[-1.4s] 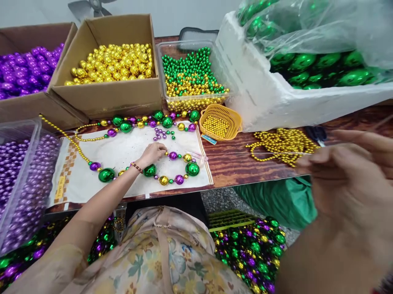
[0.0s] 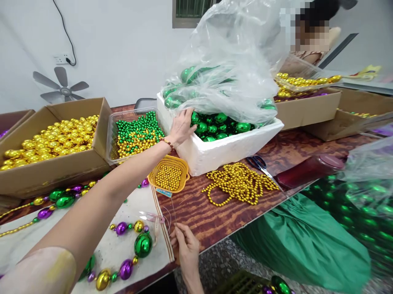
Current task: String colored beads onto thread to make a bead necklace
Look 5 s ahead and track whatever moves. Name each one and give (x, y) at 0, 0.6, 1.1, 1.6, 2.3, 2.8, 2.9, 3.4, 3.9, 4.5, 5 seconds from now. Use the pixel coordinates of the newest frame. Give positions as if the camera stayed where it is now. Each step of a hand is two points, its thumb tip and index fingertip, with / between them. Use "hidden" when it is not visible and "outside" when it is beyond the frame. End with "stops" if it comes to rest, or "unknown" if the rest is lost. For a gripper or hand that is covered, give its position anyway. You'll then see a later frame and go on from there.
long beading needle: (174, 209) (148, 219) (112, 204) (109, 205) (105, 208) (100, 191) (100, 187) (130, 145) (127, 184) (103, 207) (102, 208)
large green bead: hidden (124, 178) (98, 178) (90, 180) (74, 189) (88, 196) (95, 189) (132, 154) (129, 189) (112, 214) (110, 216)
left hand: (195, 126)/(196, 111) (119, 171)/(122, 171) (89, 172)/(99, 174) (81, 175)/(92, 174) (62, 192)/(77, 176) (78, 198)/(92, 181) (81, 194)/(95, 178) (108, 200)/(114, 199) (112, 203)/(114, 207) (81, 189)/(83, 188) (82, 189)/(80, 190)
right hand: (177, 227)/(172, 226) (163, 217)/(164, 212) (117, 231)/(115, 230) (113, 232)/(111, 232) (107, 221)/(105, 221) (101, 215)/(102, 210) (101, 211)/(106, 206) (127, 172)/(134, 173) (125, 203)/(131, 204) (114, 225)/(116, 231) (113, 225)/(115, 231)

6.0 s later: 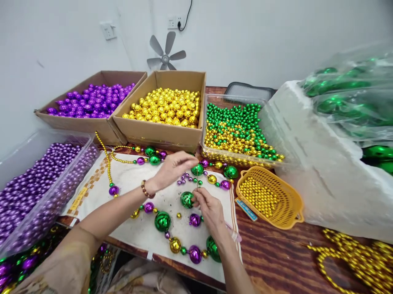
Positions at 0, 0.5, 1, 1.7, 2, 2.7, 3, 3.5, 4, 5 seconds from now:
long beading needle: (198, 176) (197, 173) (197, 171) (186, 181) (188, 183) (214, 176) (216, 178) (192, 183) (190, 183) (192, 172)
medium gold bead: hidden hidden (185, 141) (181, 157) (183, 158) (214, 191) (215, 195) (198, 195) (196, 196) (194, 184)
small green bead: hidden hidden hidden hidden hidden hidden hidden (183, 162) (182, 162) (192, 174)
left hand: (197, 160)/(200, 162) (192, 126)/(186, 124) (183, 140)/(190, 133) (178, 154)/(180, 154) (181, 157)/(183, 153) (198, 187)/(201, 190) (202, 190)/(200, 195) (182, 161)/(183, 160) (181, 160)/(183, 160) (110, 110)/(114, 108)
right hand: (194, 191)/(192, 196) (208, 191)/(200, 183) (202, 202)/(197, 201) (192, 210)/(187, 208) (192, 209)/(188, 207) (212, 202)/(209, 203) (214, 206)/(210, 206) (200, 208)/(195, 207) (198, 209)/(194, 206) (193, 194)/(194, 197)

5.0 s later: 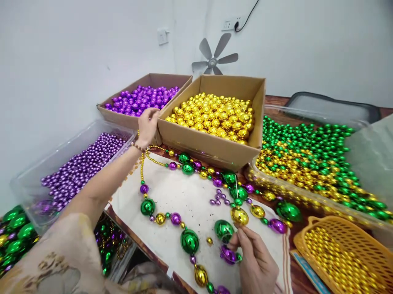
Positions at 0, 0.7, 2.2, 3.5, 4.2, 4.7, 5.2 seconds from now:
long beading needle: (238, 200) (230, 197) (226, 205) (234, 195) (283, 219) (311, 225) (295, 219)
medium gold bead: (239, 216) (234, 212) (232, 227) (238, 218) (281, 244) (303, 251) (294, 248)
small green bead: (238, 203) (231, 198) (227, 211) (236, 204) (283, 231) (308, 235) (294, 228)
medium purple bead: hidden hidden (225, 176) (238, 193) (285, 216) (312, 220) (297, 211)
right hand: (239, 231)/(235, 232) (233, 226)/(230, 228) (237, 245)/(230, 242) (241, 231)/(235, 231) (285, 254)/(276, 255) (304, 265)/(295, 267) (295, 261)/(286, 259)

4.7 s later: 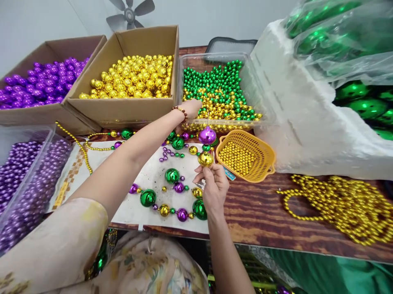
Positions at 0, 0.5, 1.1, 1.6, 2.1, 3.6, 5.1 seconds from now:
long beading needle: (207, 140) (195, 141) (174, 148) (179, 147) (195, 145) (233, 119) (307, 68)
medium gold bead: (206, 159) (198, 160) (182, 164) (184, 161) (194, 158) hidden hidden
small green bead: (206, 148) (197, 147) (179, 154) (181, 150) (194, 147) hidden hidden
medium purple bead: (207, 136) (193, 136) (168, 144) (173, 140) (193, 138) hidden hidden
small gold bead: hidden (170, 120) (155, 122) (167, 127) hidden hidden (187, 136)
left hand: (193, 116)/(199, 115) (173, 116)/(177, 115) (159, 120)/(158, 120) (171, 129)/(171, 121) (196, 124)/(200, 122) unknown
right hand: (205, 167)/(204, 172) (198, 168)/(196, 170) (185, 172)/(184, 176) (186, 169)/(184, 174) (193, 164)/(193, 167) (223, 119)/(223, 124) (272, 106)/(271, 118)

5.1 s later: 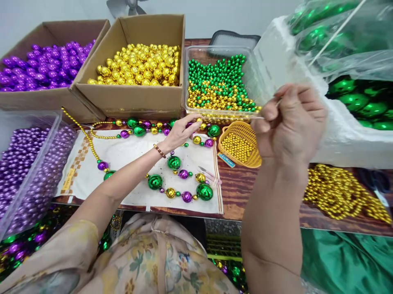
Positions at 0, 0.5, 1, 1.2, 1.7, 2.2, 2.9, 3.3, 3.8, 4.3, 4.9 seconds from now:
long beading needle: (322, 50) (242, 71) (189, 73) (181, 90) (176, 105) (170, 154) hidden hidden hidden (162, 129) (141, 148)
large green bead: (174, 163) (173, 154) stops
medium purple bead: hidden (157, 145) (143, 153) (142, 157) stops
small gold bead: (199, 121) hidden hidden hidden hidden (138, 154) stops
large green bead: hidden hidden hidden hidden hidden hidden hidden hidden hidden (135, 110) (116, 134)
left hand: (199, 122)/(204, 120) (155, 136)/(158, 135) (140, 149)/(142, 150) (136, 152)/(139, 153) (140, 147)/(145, 147) (141, 133)/(144, 133) (370, 111)/(369, 107) (383, 99)/(367, 108) outside/(359, 113) (140, 113)/(144, 101) (109, 131)/(118, 127)
right hand: (289, 84)/(283, 98) (229, 86)/(231, 104) (179, 115)/(182, 122) (172, 125)/(174, 127) (168, 126)/(172, 130) (172, 164)/(173, 162) (169, 175)/(162, 172) unknown

